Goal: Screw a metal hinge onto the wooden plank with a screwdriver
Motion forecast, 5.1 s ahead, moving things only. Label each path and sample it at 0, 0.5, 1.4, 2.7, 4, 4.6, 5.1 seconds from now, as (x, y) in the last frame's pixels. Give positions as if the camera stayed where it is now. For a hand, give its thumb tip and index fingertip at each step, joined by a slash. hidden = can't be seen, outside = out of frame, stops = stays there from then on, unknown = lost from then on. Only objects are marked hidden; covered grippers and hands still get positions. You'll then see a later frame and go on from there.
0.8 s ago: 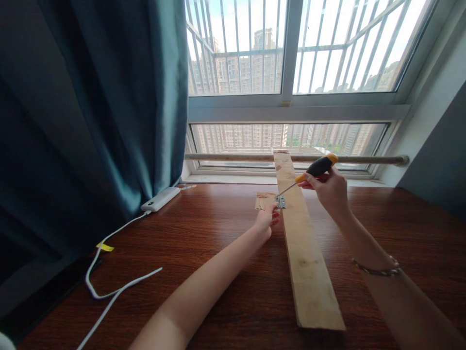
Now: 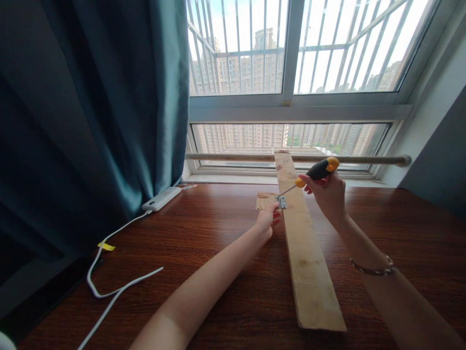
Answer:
black and yellow screwdriver: (307, 178) (305, 176) (307, 176) (307, 180) (307, 178) (306, 180) (316, 202)

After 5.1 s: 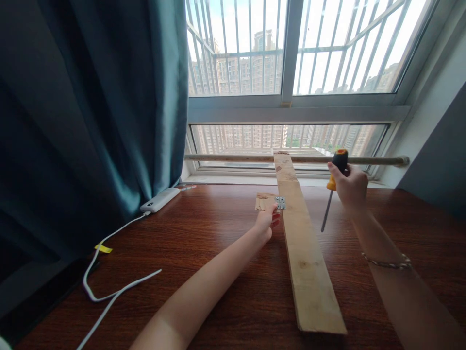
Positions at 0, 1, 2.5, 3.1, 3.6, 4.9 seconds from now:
black and yellow screwdriver: (317, 206) (326, 226) (321, 219) stops

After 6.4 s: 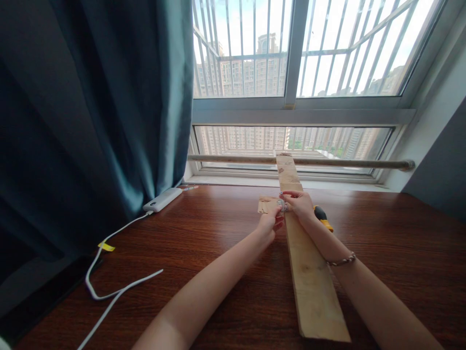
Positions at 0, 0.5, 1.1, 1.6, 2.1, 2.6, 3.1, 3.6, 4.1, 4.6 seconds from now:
small wooden square piece: (267, 205) (269, 208) (242, 210) (206, 223) (197, 219) (203, 220) (201, 223) stops
bunch of small screws: hidden (296, 195) (298, 195) (298, 194) (298, 195) (274, 211) (260, 220) (261, 218) (256, 218) (256, 217)
left hand: (283, 206)/(280, 209) (280, 208)/(280, 211) (251, 211)/(247, 210) (207, 222)/(203, 219) (195, 220)/(190, 221) (200, 220)/(195, 222) (261, 227)/(259, 220) (261, 223)/(262, 223) stops
right hand: (281, 195)/(282, 194) (297, 186)/(293, 191) (302, 187)/(297, 191) (301, 187)/(295, 191) (299, 187)/(295, 190) (274, 199)/(275, 203) (264, 209)/(262, 212) (265, 207)/(262, 214) (254, 224)/(257, 223) (256, 225)/(256, 219)

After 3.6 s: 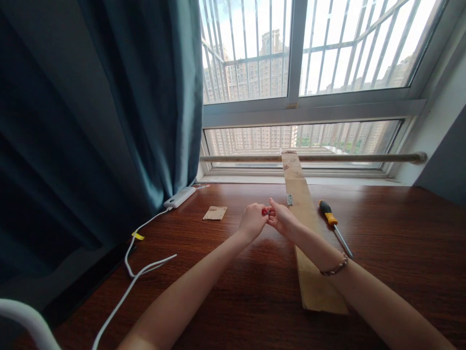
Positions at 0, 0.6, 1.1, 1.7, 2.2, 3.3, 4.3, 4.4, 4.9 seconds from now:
black and yellow screwdriver: (333, 225) (333, 225) (333, 225) (333, 225) (333, 225) (333, 221) (317, 174) (316, 175) (311, 172)
bunch of small screws: (267, 211) (262, 211) (262, 210) hidden hidden (227, 212) stops
left hand: (267, 215)/(268, 215) (264, 212)/(264, 214) (264, 213)/(265, 213) (231, 212)/(229, 211) (229, 212)/(227, 211) (276, 193)/(283, 202) (289, 195)/(293, 201) stops
right hand: (270, 200)/(267, 206) (260, 215)/(263, 213) (262, 216)/(262, 211) (282, 191)/(281, 188) (316, 174)/(313, 170) (323, 214)/(332, 212) (317, 172)/(322, 175) (316, 172)/(321, 175) (308, 173)/(310, 172)

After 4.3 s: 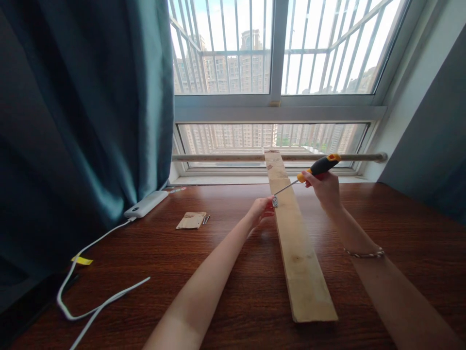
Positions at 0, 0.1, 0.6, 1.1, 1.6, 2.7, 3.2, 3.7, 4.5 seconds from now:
right hand: (303, 172)/(306, 175) (302, 172)/(305, 175) (294, 174)/(295, 172) (293, 170)/(303, 170) (297, 173)/(302, 170) (297, 170)/(305, 174) (290, 175)/(300, 174) (292, 175)/(301, 172) unknown

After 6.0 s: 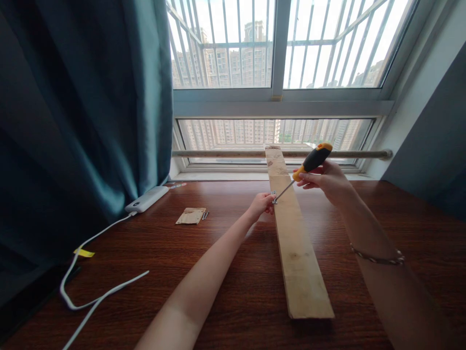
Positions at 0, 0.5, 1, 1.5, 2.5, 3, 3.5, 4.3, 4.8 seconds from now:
black and yellow screwdriver: (302, 171) (322, 165) (315, 209) (312, 213) (312, 205) stops
left hand: (278, 195)/(276, 203) (277, 195)/(275, 203) (276, 196)/(274, 203) (276, 196)/(274, 203) (276, 196)/(276, 203) (277, 196)/(274, 202) (276, 195)/(276, 202) (277, 196)/(275, 202) (271, 196)/(266, 198)
right hand: (296, 175)/(303, 168) (322, 155)/(323, 161) (309, 203)/(313, 208) (304, 210)/(309, 211) (275, 203)/(276, 202) (283, 184)/(284, 186) (276, 192)/(274, 192) (282, 183)/(281, 184) (284, 183)/(284, 185)

